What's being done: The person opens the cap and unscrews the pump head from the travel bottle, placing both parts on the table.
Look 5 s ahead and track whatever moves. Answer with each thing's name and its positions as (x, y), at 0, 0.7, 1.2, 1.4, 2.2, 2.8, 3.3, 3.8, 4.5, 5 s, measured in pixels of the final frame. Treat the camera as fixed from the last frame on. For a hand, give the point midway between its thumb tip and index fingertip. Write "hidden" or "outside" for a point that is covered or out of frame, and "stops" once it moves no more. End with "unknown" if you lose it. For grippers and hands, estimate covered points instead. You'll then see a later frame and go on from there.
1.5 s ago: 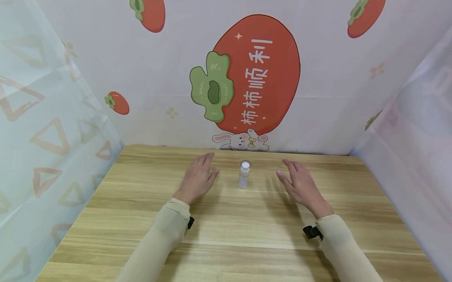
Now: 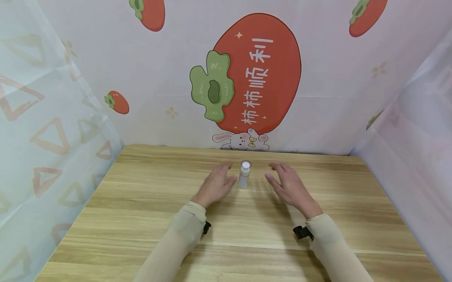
clear plastic cap: (246, 166) (246, 166) (246, 166) (245, 166) (245, 166) (248, 168) (250, 172) (251, 178) (253, 185) (254, 184)
white pump head: (245, 170) (245, 170) (245, 170) (245, 170) (245, 170) (246, 170) (247, 173) (248, 179) (250, 185) (251, 184)
left hand: (231, 170) (239, 173) (242, 174) (243, 174) (244, 175) (243, 176) (240, 179) (239, 184) (240, 188) (240, 187)

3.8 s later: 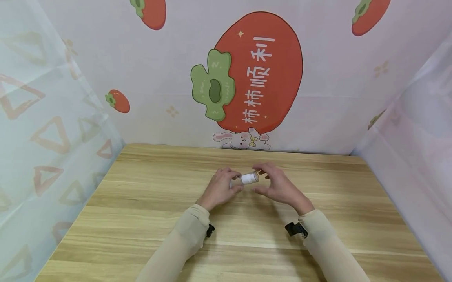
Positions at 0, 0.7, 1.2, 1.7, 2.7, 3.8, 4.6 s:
clear plastic travel bottle: (237, 182) (238, 186) (239, 186) (239, 184) (239, 182) (236, 182) (224, 180)
white pump head: (249, 179) (250, 184) (251, 184) (252, 182) (251, 180) (249, 179) (236, 177)
left hand: (239, 183) (241, 188) (241, 187) (241, 184) (242, 183) (239, 183) (226, 182)

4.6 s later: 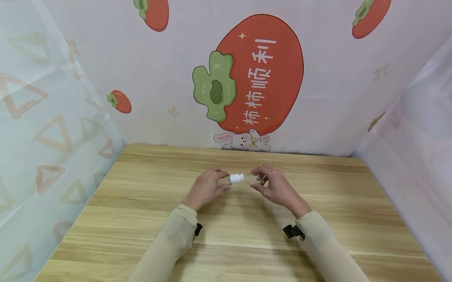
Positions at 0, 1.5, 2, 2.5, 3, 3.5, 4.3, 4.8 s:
white pump head: (237, 178) (228, 174) (228, 173) (229, 174) (228, 174) (228, 174) (232, 177) (239, 181)

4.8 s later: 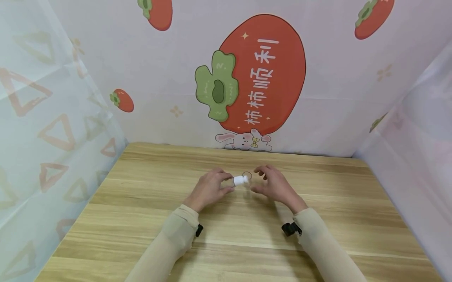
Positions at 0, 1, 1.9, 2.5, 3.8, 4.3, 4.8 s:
clear plastic travel bottle: (227, 183) (238, 186) stops
white pump head: (240, 180) (251, 184) stops
left hand: (230, 185) (240, 187) (241, 188) stops
right hand: (250, 181) (249, 188) (244, 188) (245, 187) (246, 185) stops

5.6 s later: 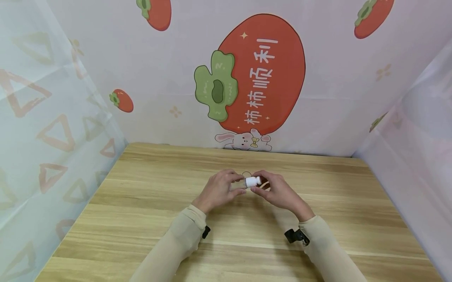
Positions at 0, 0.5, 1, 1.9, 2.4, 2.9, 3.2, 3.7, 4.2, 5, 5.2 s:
white pump head: (252, 182) (253, 183) (254, 184) (255, 184) (256, 185) (256, 185) (258, 184) (261, 182) (266, 182) stops
right hand: (248, 185) (247, 186) (247, 186) (248, 187) (248, 188) (249, 188) (250, 186) (254, 183) (258, 182) stops

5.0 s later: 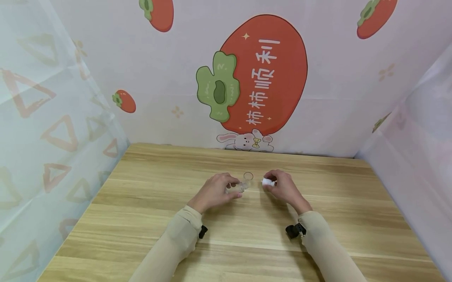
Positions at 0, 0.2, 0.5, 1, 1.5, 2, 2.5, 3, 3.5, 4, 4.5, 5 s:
clear plastic travel bottle: (237, 187) (236, 187) (236, 187) (237, 188) (237, 188) (235, 187) (228, 183) (223, 179) (220, 176) stops
left hand: (238, 190) (238, 190) (238, 191) (238, 191) (238, 191) (236, 190) (231, 185) (225, 180) (220, 177) (220, 174) stops

